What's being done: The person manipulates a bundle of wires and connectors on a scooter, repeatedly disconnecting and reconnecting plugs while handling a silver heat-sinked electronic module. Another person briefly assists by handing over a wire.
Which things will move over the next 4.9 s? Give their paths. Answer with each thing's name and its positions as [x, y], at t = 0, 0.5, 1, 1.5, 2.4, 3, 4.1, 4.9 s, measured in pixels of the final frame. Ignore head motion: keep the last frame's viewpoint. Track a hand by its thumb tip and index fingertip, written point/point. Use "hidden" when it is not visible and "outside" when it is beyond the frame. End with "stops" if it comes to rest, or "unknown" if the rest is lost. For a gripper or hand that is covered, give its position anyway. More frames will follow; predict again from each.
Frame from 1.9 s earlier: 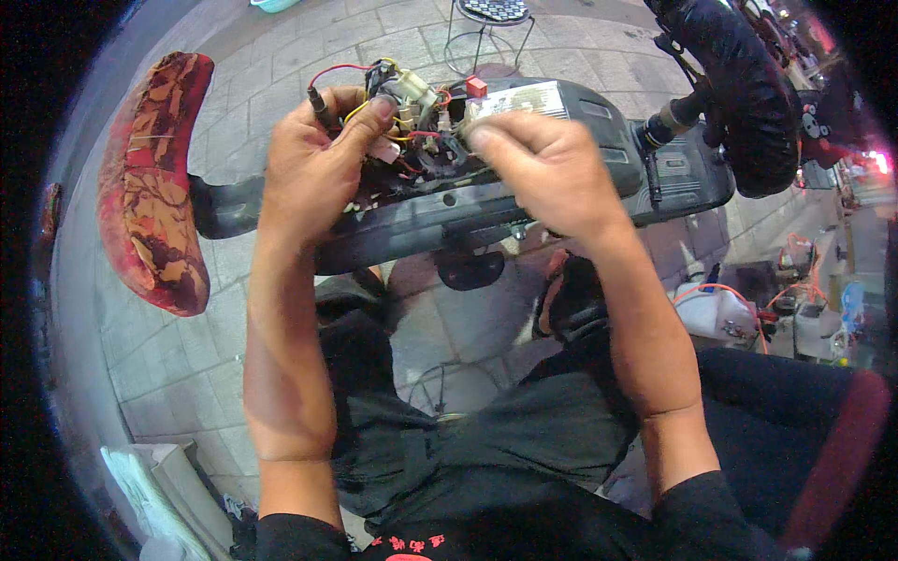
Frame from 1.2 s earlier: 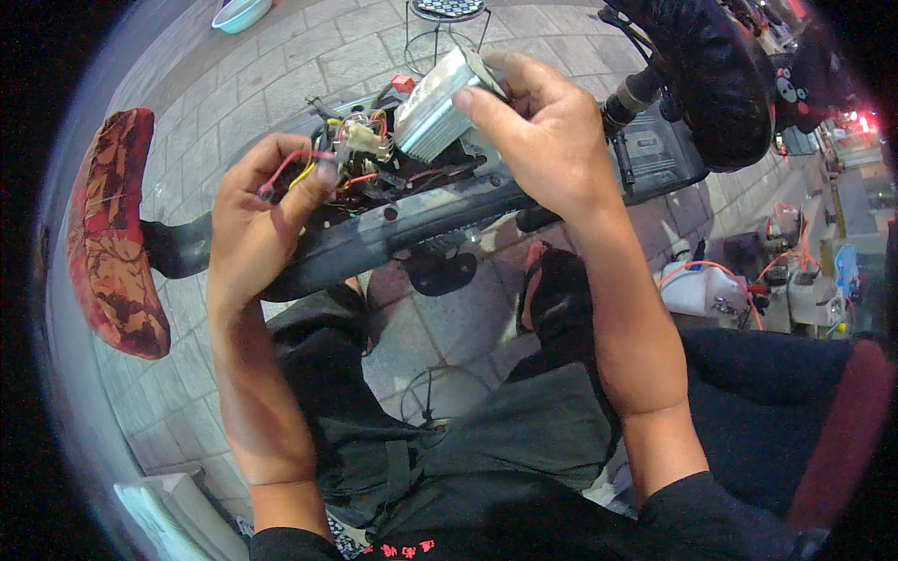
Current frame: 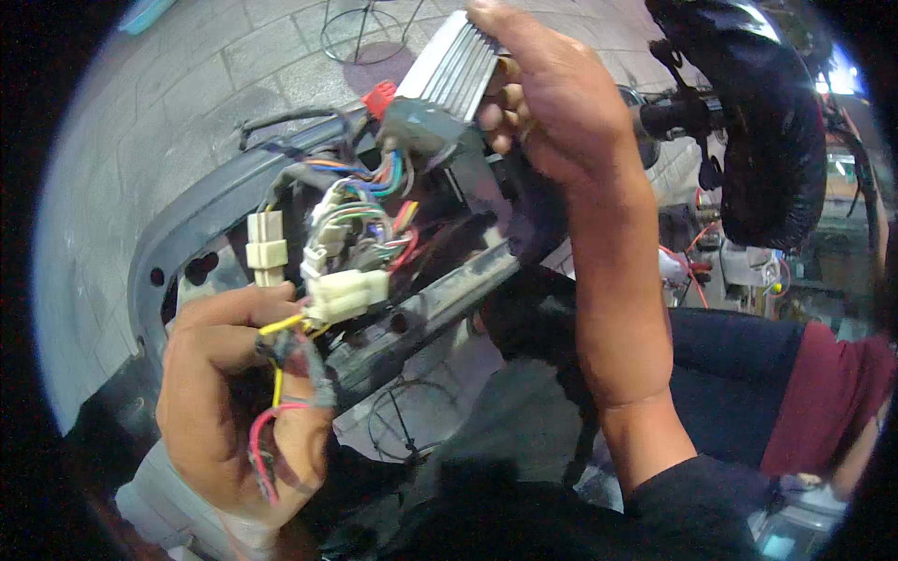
silver finned controller module: [443, 81] [410, 76] [448, 88] [431, 96] [447, 57] [447, 56] [518, 178] hidden
wire bundle with white connectors: [337, 259] [276, 242] [239, 234] [234, 231] [292, 89] [291, 93] [409, 270] [439, 310]
left hand: [305, 364]/[274, 348] [219, 290]/[198, 278] [189, 275]/[177, 271] [178, 267]/[172, 268] [259, 27]/[257, 38] [275, 32]/[279, 41] [462, 426]/[488, 395] [476, 409]/[491, 393]
right hand: outside/[441, 51] outside/[413, 46] outside/[446, 47] [476, 29]/[431, 50] [479, 8]/[456, 26] [492, 7]/[471, 36] [566, 162]/[555, 122] [499, 353]/[447, 246]

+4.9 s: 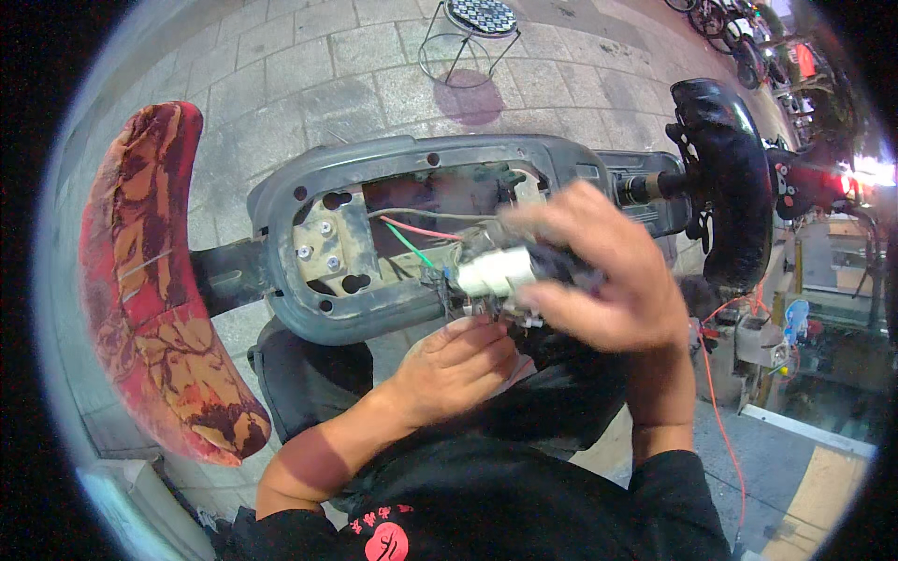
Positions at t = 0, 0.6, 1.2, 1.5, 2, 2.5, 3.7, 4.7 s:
wire bundle with white connectors: [494, 280] [480, 307] [483, 313] [493, 299] [486, 279] [507, 273] [498, 256] [518, 282]
left hand: [492, 374]/[508, 361] [457, 417]/[474, 412] [469, 278]/[478, 252] [459, 225]/[461, 225] [439, 200]/[442, 199] [464, 201]/[479, 202] [412, 172]/[441, 185] [444, 167]/[452, 162]
right hand: [529, 302]/[516, 232] [505, 360]/[511, 323] [497, 366]/[499, 344] [526, 341]/[533, 296] [542, 280]/[526, 246] [566, 242]/[560, 219] [565, 200]/[557, 179] [550, 334]/[543, 313]

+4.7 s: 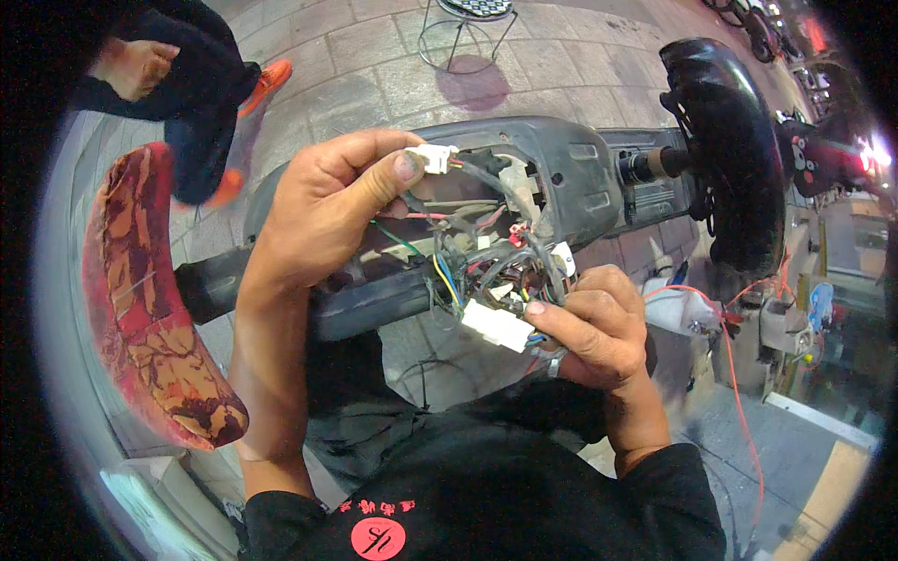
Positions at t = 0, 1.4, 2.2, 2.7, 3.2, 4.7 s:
wire bundle with white connectors: [498, 273] [510, 234] [505, 218] [506, 227] [504, 238] [502, 241]
left hand: [412, 162]/[427, 155] [476, 234]/[470, 214] [477, 207]/[468, 190] [465, 205]/[460, 190] [457, 226]/[449, 225] [452, 215]/[455, 234]
right hand: [542, 326]/[526, 306] [553, 206]/[538, 197] [540, 182]/[525, 146] [533, 201]/[522, 153] [540, 219]/[529, 171] [531, 222]/[524, 169]

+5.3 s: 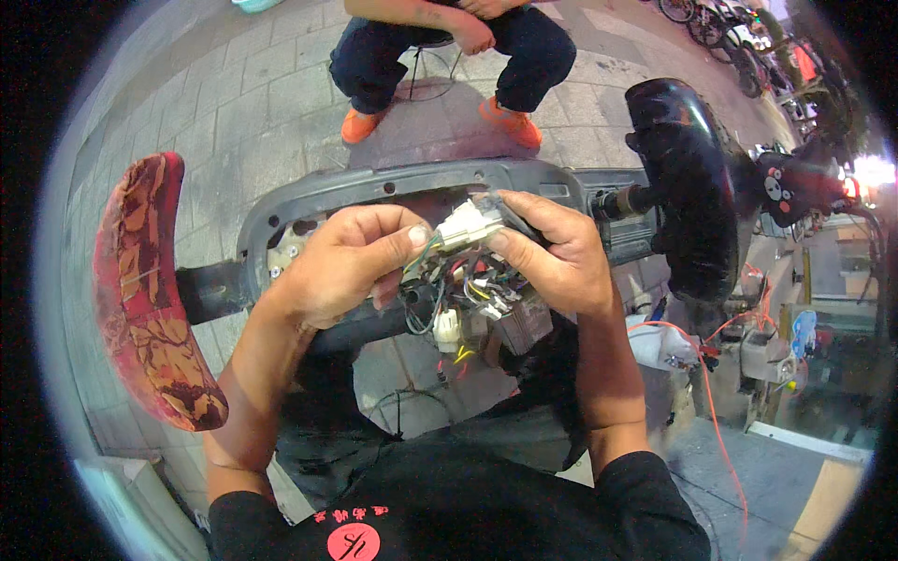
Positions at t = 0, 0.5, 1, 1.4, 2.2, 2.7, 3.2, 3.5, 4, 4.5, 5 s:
wire bundle with white connectors: [466, 272] [474, 274] [448, 269] [439, 281] [439, 268] [448, 259] [449, 264] [444, 269] [443, 274] [443, 265] [449, 271]
left hand: [425, 232]/[429, 250] [427, 260]/[432, 238] [393, 226]/[402, 201] [406, 238]/[413, 206] [406, 233]/[412, 203] [406, 232]/[410, 199] [416, 239]/[417, 202] [417, 241]/[416, 210] [417, 229]/[415, 214] [409, 209]/[410, 207] [409, 222]/[410, 213]
right hand: [491, 243]/[485, 200] [513, 203]/[490, 198] [472, 268]/[468, 231] [463, 269]/[461, 233] [475, 253]/[469, 227] [491, 219]/[463, 210] [477, 216]/[454, 199] [474, 245]/[454, 209] [472, 231]/[457, 211] [461, 235]/[459, 219] [472, 213]/[454, 209]

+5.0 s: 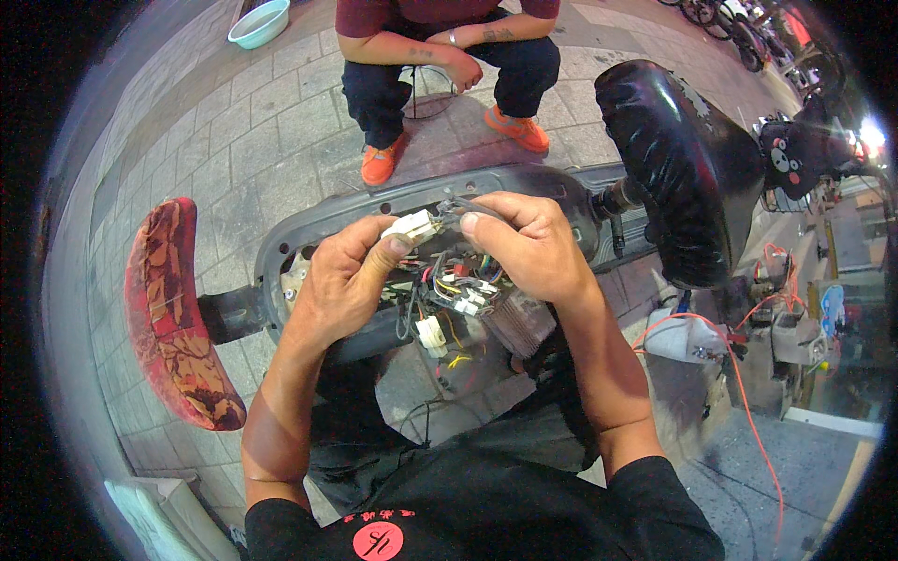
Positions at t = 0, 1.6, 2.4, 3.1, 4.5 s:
wire bundle with white connectors: [449, 280] [436, 291] [436, 278] [420, 266] [426, 299]
left hand: [405, 238]/[410, 230] [408, 258]/[421, 233] [403, 253]/[408, 217] [368, 217]/[369, 186] [407, 247]/[408, 221]
right hand: [465, 224]/[449, 222] [444, 215]/[440, 237] [464, 196]/[454, 218] [456, 209]/[461, 169] [431, 255]/[435, 233]

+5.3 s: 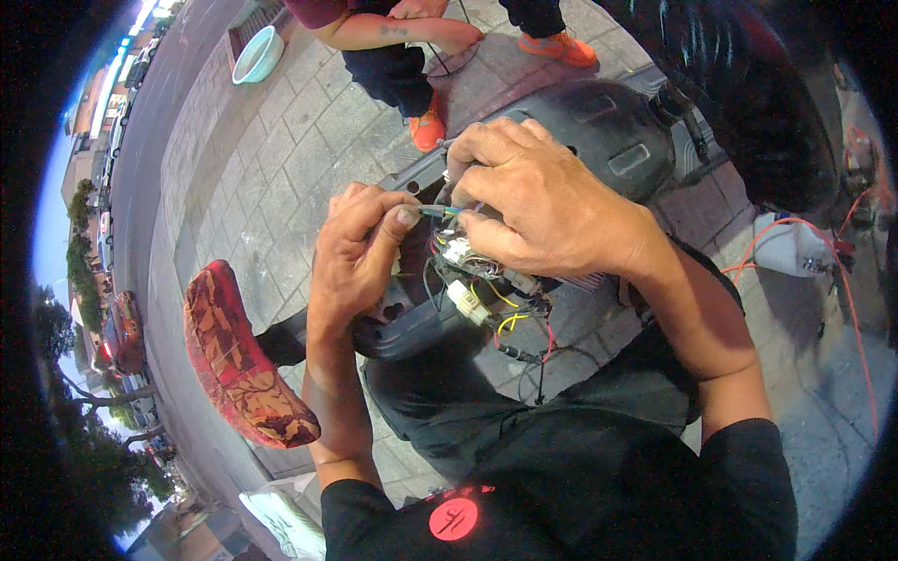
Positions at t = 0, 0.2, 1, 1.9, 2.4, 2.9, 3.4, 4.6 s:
wire bundle with white connectors: [474, 269] [470, 260] [469, 242] [458, 259] [462, 256] [457, 272] [476, 278] [469, 242]
left hand: [411, 217]/[410, 208] [405, 236]/[398, 204] [400, 257]/[398, 220] [411, 244]/[403, 205] [410, 243]/[404, 206] [424, 257]/[411, 218] [421, 253]/[405, 218] [390, 222]/[382, 188]
right hand: [473, 223]/[472, 201] [476, 216]/[473, 199] [478, 191]/[467, 170] [434, 216]/[397, 205] [444, 217]/[412, 200] [425, 223]/[433, 201] [432, 229]/[442, 203] [473, 216]/[470, 189]

